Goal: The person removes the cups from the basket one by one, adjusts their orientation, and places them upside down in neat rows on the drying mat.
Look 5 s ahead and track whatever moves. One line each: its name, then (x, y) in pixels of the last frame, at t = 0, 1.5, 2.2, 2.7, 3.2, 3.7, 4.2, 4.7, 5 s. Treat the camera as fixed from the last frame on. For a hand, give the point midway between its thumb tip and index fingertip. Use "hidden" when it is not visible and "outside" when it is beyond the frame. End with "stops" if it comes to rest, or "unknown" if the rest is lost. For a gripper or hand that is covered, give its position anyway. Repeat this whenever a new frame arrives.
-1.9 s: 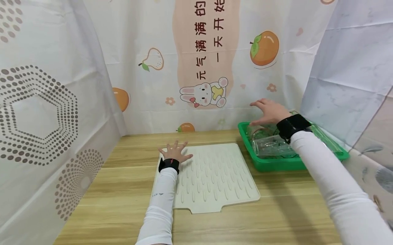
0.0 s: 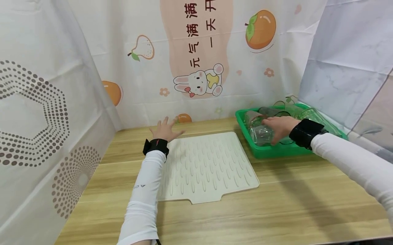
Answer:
clear glass cup: (269, 134) (260, 101) (211, 109) (187, 124) (168, 135) (163, 138) stops
left hand: (184, 123) (164, 147) (154, 155) (157, 159) (162, 160) (164, 161) stops
right hand: (271, 135) (262, 99) (216, 107) (190, 120) (169, 130) (164, 134) (165, 135) (165, 132) (169, 121)

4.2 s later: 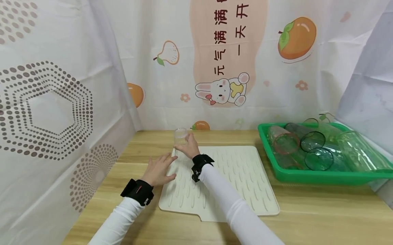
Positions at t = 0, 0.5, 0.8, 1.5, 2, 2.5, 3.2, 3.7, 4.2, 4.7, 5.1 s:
pink translucent cup: (282, 140) (282, 140) (282, 140) (282, 140) (282, 140) (282, 140) (278, 139) (278, 140) (278, 138) (258, 136) (237, 152)
left hand: (180, 167) (182, 169) (182, 169) (183, 170) (187, 168) (191, 168) unknown
right hand: (182, 141) (183, 138) (188, 127) (228, 102) (270, 110) (291, 133) (289, 134) (292, 136) (291, 131) (273, 131) (249, 147)

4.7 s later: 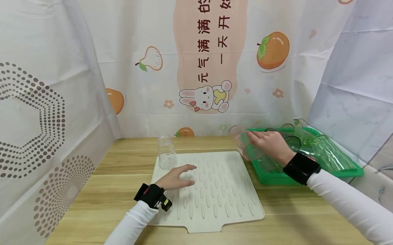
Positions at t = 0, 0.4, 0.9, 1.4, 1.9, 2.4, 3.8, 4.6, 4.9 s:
pink translucent cup: (244, 142) (226, 159) (209, 168) (201, 172) (197, 174) (201, 172) (193, 150) stops
left hand: (198, 177) (202, 176) (205, 173) (197, 165) (196, 163) (198, 161) (196, 140) (200, 142) (200, 142)
right hand: (256, 136) (235, 153) (220, 163) (214, 169) (211, 180) (218, 177) (244, 180) (241, 182) (241, 182)

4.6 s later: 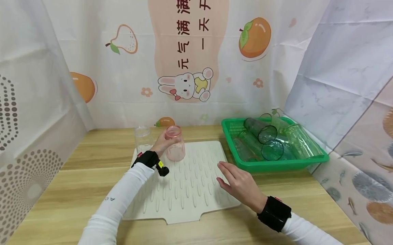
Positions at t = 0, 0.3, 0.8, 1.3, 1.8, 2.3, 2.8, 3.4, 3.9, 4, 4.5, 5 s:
dark gray translucent cup: (260, 130) (260, 130) (260, 130) (260, 130) (260, 130) (260, 130) (260, 130) (260, 130) (256, 129) (256, 129) (255, 127) (245, 126)
left hand: (180, 133) (181, 133) (174, 123) (172, 125) (182, 138) (181, 149) (179, 158) (177, 163) unknown
right hand: (221, 173) (221, 173) (221, 173) (226, 167) (238, 144) (256, 124) (270, 118) (272, 123) (270, 123) (270, 123) (269, 119) (261, 117)

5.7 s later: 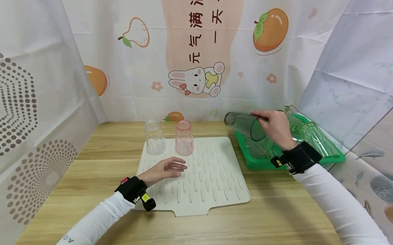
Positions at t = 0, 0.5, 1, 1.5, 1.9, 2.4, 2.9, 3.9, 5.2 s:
dark gray translucent cup: (246, 125) (228, 134) (209, 141) (198, 143) (195, 149) (192, 148) (193, 149) (218, 135) (216, 135)
left hand: (186, 170) (192, 165) (194, 149) (187, 141) (190, 139) (189, 136) (190, 134) (217, 123) (224, 125)
right hand: (259, 114) (241, 123) (225, 131) (214, 138) (208, 150) (208, 157) (217, 160) (242, 161) (249, 163)

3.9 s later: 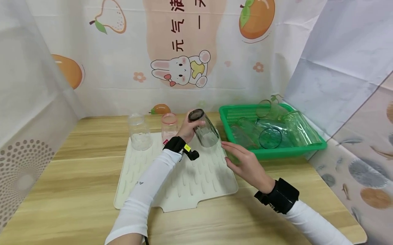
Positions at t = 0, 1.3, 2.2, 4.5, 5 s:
left hand: (204, 115) (211, 117) (206, 113) (173, 143) (170, 143)
right hand: (228, 154) (236, 156) (237, 148) unknown

